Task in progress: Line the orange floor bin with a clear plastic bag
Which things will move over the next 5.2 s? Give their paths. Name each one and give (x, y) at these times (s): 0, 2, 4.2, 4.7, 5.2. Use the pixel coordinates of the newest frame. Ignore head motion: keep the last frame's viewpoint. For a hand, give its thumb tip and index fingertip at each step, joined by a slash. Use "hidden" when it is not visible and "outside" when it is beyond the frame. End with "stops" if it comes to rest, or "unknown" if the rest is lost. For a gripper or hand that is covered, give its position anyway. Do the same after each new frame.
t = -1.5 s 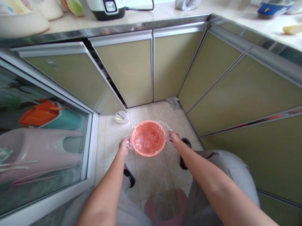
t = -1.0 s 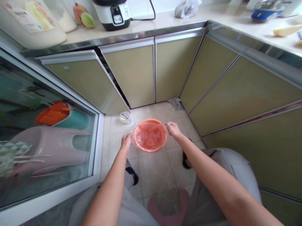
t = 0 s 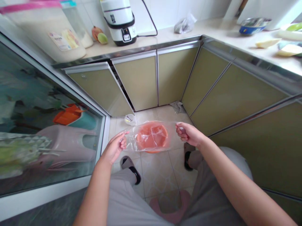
clear plastic bag: (152, 136) (153, 163) (155, 169) (145, 132) (155, 113)
left hand: (126, 134)/(129, 133) (132, 148)/(131, 149) (141, 168)/(134, 175) (105, 88)/(112, 95) (146, 135)/(139, 140)
right hand: (176, 125)/(177, 127) (172, 141)/(174, 142) (174, 169)/(179, 173) (171, 83)/(168, 85) unknown

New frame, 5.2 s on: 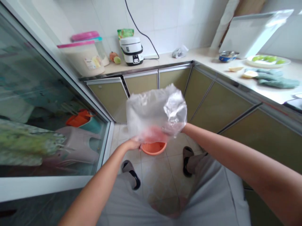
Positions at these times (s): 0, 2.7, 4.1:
clear plastic bag: (157, 114) (150, 138) (152, 144)
left hand: (149, 131)/(143, 135) (135, 132)/(133, 131) (142, 153)/(141, 149)

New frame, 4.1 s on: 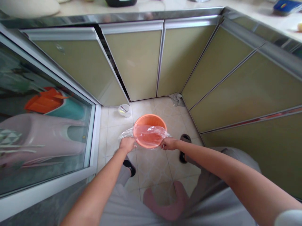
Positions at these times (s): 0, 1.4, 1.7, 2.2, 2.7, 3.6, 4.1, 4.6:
clear plastic bag: (148, 136) (149, 133) (150, 132) (150, 129) (152, 136) stops
left hand: (136, 146)/(135, 142) (137, 135)/(137, 125) (137, 127)/(135, 119) (137, 119)/(138, 117) (138, 125)/(140, 127) (140, 123)/(140, 124) stops
right hand: (165, 149)/(162, 149) (164, 132)/(165, 124) (162, 129)/(163, 119) (159, 122)/(163, 115) (160, 127)/(162, 119) (161, 118)/(160, 119) stops

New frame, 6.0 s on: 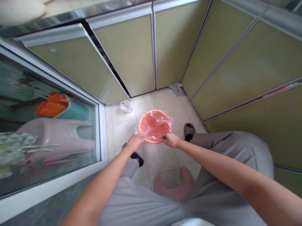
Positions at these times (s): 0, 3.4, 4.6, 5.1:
left hand: (143, 141)/(145, 142) (151, 143)/(152, 142) (132, 106)/(113, 95) (140, 130)/(140, 132)

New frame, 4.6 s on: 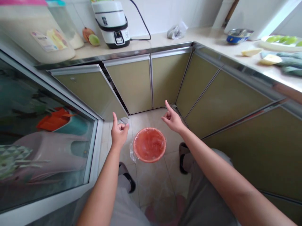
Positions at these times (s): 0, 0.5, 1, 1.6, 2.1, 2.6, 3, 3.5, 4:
clear plastic bag: (149, 145) (149, 146) (149, 145) (150, 144) (149, 140) (151, 156) (158, 194) (155, 185) (154, 178)
left hand: (129, 126)/(113, 115) (135, 148)/(134, 151) (133, 149)/(131, 151) (132, 134)/(133, 136) (128, 130)/(130, 126) (106, 170)/(108, 147) (95, 186)/(100, 159) (135, 159)/(134, 159) (130, 152)/(130, 151)
right hand: (162, 118)/(165, 103) (168, 141)/(168, 144) (167, 138)/(166, 141) (162, 129)/(164, 132) (164, 120)/(165, 125) (191, 145)/(190, 151) (211, 169)/(208, 176) unknown

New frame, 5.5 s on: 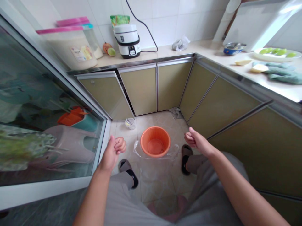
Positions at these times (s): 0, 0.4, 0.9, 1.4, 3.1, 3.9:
clear plastic bag: (157, 169) (157, 169) (157, 169) (155, 164) (149, 134) (160, 147)
left hand: (113, 136)/(115, 150) (112, 97)/(123, 110) (140, 128)/(135, 131) (142, 148)/(139, 150) unknown
right hand: (189, 128)/(193, 140) (173, 98)/(170, 112) (170, 126)/(174, 130) (169, 149)/(171, 149) (168, 143)/(176, 145) (189, 108)/(190, 112)

